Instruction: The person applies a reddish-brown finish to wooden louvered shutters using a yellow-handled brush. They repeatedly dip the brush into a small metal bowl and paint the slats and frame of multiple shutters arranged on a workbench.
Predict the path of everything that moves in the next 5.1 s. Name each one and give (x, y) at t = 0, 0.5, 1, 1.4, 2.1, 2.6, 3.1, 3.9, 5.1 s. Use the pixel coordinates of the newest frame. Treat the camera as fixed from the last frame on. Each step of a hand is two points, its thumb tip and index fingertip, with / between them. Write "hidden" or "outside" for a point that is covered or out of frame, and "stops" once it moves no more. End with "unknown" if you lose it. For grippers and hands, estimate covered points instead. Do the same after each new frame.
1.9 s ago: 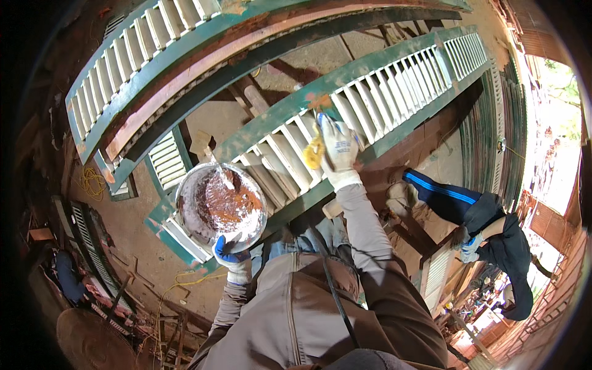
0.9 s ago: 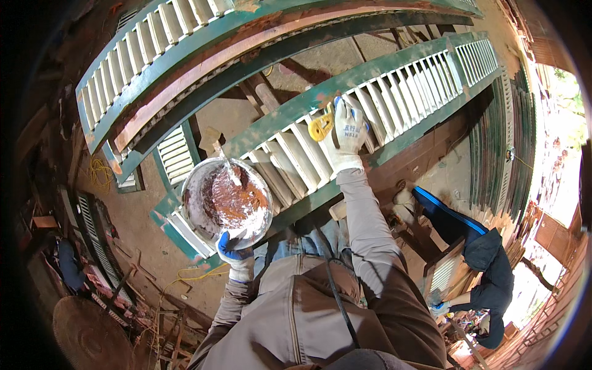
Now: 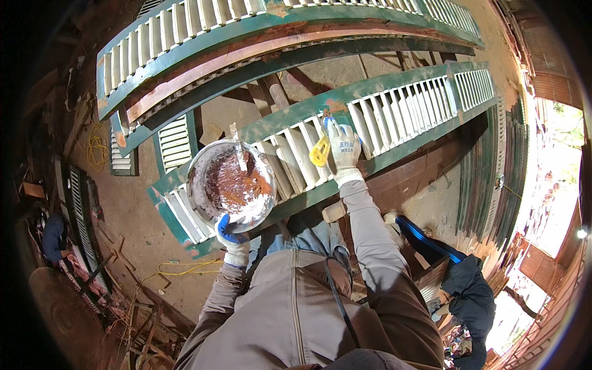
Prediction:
metal bowl of reddish-brown filler: (231, 186) (245, 179) (220, 264) (168, 268) (159, 257) (131, 244) (127, 233) (123, 234) (120, 236)
yellow-handled putty knife: (322, 145) (349, 120) (280, 155) (234, 207) (196, 288) (151, 267) (215, 279) (216, 267) (202, 265)
left hand: (225, 221)/(226, 217) (244, 215)/(244, 211) (232, 291)/(229, 286) (181, 294)/(180, 291) (174, 282)/(171, 278) (129, 258)/(121, 240) (120, 251)/(119, 245) (113, 249)/(115, 244) (110, 251)/(112, 247)
right hand: (333, 135)/(330, 121) (333, 123)/(329, 120) (274, 175)/(254, 162) (222, 217)/(220, 206) (181, 277)/(173, 273) (153, 275)/(150, 266) (208, 263)/(205, 254) (218, 254)/(212, 242) (213, 256)/(211, 245)

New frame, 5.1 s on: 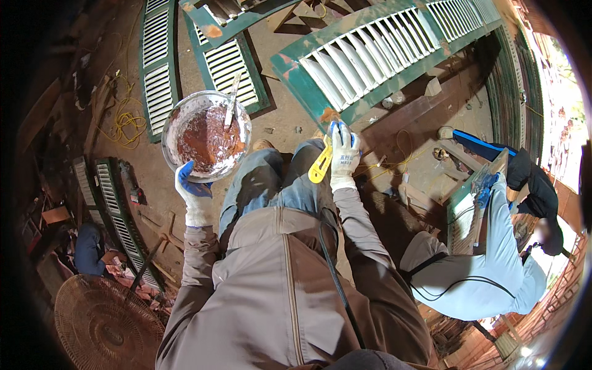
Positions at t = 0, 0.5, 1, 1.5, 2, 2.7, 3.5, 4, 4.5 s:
yellow-handled putty knife: (323, 156) (333, 162) (340, 154) (322, 169) (348, 150) (348, 155) (307, 146) (317, 140) (321, 141)
right hand: (338, 139)/(336, 123) (338, 143)/(333, 128) (350, 134)/(341, 123) (331, 146)/(324, 135) (336, 139)/(341, 136) (344, 140)/(339, 129) (311, 144)/(316, 129) (325, 138)/(330, 121) (323, 131)/(327, 117)

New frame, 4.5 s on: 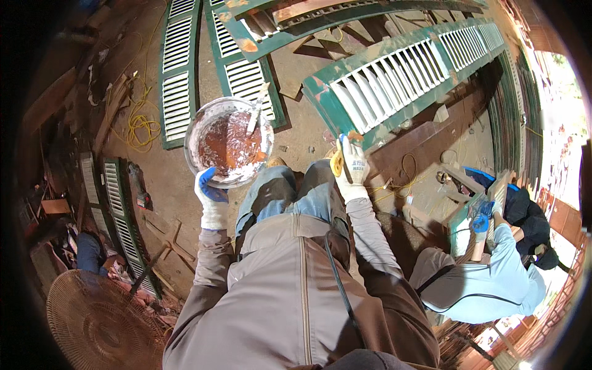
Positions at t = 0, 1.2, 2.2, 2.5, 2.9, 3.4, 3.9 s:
metal bowl of reddish-brown filler: (228, 142) (314, 149) (421, 95) (414, 109) stops
yellow-handled putty knife: (337, 158) (390, 185) (414, 207) (377, 226) (353, 239) (367, 227) (399, 207)
left hand: (206, 171)/(209, 168) (242, 148)/(251, 129) (320, 72)/(320, 60) (278, 63)/(270, 69) (273, 73)/(281, 89) (271, 75)/(277, 82) (294, 88)/(289, 103)
right hand: (339, 149)/(343, 135) (381, 180)/(388, 173) (414, 198)/(412, 194) (376, 213)/(374, 209) (347, 227)/(353, 222) (365, 214)/(360, 211) (393, 192)/(399, 185)

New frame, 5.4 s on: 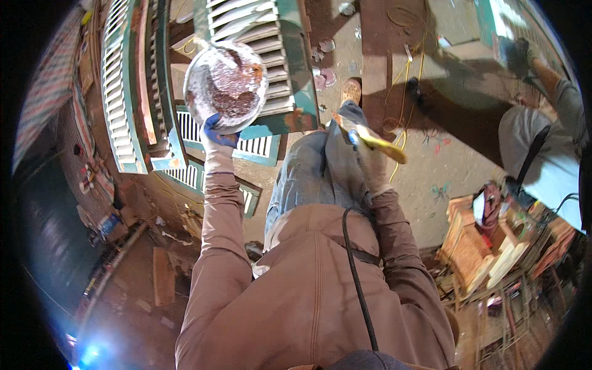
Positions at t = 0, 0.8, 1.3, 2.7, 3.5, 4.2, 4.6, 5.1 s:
metal bowl of reddish-brown filler: (226, 87) (223, 85) (220, 85) (218, 88) (218, 87) (218, 87) (217, 87) (201, 20)
yellow-handled putty knife: (372, 140) (342, 128) (348, 130) (339, 134) (338, 122) (335, 137) (363, 143) (361, 70)
left hand: (217, 115)/(223, 104) (208, 115)/(213, 102) (208, 116)/(211, 104) (206, 120)/(213, 112) (210, 117)/(214, 108) (213, 120)/(215, 114) (209, 117)/(214, 109) (196, 55)/(199, 48)
right hand: (352, 136)/(356, 125) (327, 128)/(332, 119) (327, 126)/(328, 121) (325, 130)/(325, 125) (325, 119)/(325, 117) (329, 135)/(330, 117) (349, 144)/(350, 131) (339, 70)/(338, 64)

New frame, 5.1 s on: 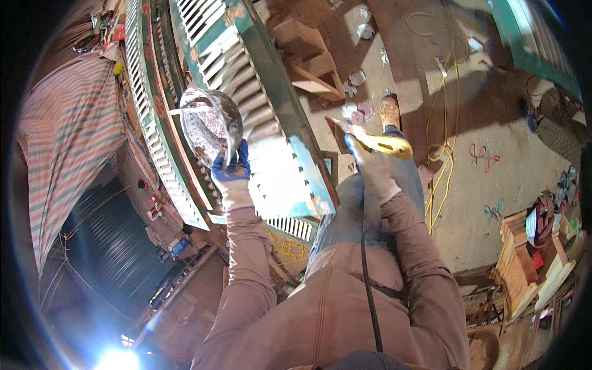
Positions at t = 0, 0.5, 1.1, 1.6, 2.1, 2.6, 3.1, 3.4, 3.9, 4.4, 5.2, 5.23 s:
metal bowl of reddish-brown filler: (210, 128) (194, 82) stops
yellow-handled putty knife: (372, 141) (313, 26) (272, 6) outside (290, 11) (291, 9) outside outside outside outside outside outside
left hand: (220, 153)/(222, 140) (239, 119)/(221, 122) (259, 116)/(243, 120) (261, 113)/(245, 114) (265, 112)/(248, 111) (209, 17)/(196, 20) (209, 26)/(199, 30) (209, 25)/(202, 29) (209, 23)/(204, 24) (209, 21)/(204, 21) (213, 17)/(207, 18) (214, 17)/(208, 17)
right hand: (348, 148)/(348, 138) (290, 32)/(291, 33) (256, 12)/(262, 6) (261, 5)/(269, 7) (268, 15)/(269, 10) (264, 14)/(265, 13) outside outside outside outside outside outside

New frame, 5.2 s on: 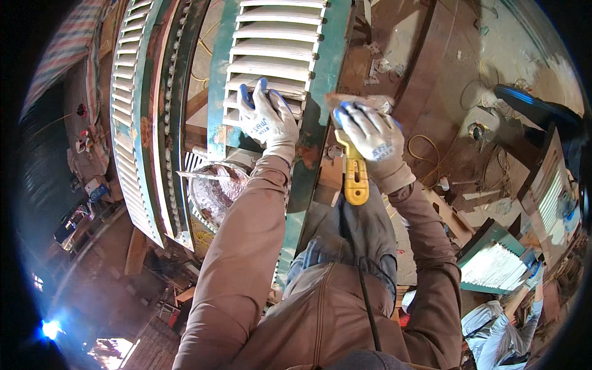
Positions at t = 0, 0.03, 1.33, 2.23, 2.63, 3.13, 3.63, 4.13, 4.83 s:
yellow-handled putty knife: (353, 155) (351, 157) (369, 116) (364, 134) (350, 159) (331, 168) (355, 132) (368, 110) (354, 107)
left hand: (271, 92)/(263, 81) (272, 92)/(264, 81) (277, 92)/(266, 77) (279, 92)/(267, 78) (274, 91)/(265, 77) (270, 89)/(262, 77) (261, 88)/(250, 79) (259, 89)/(251, 81) (262, 88)/(257, 77)
right hand: (345, 133)/(346, 115) (342, 136)/(342, 118) (358, 100)/(354, 79) (352, 115)/(345, 99) (342, 138)/(335, 120) (330, 148)/(327, 129) (339, 121)/(343, 107) (341, 108)/(342, 99) (336, 100)/(341, 83)

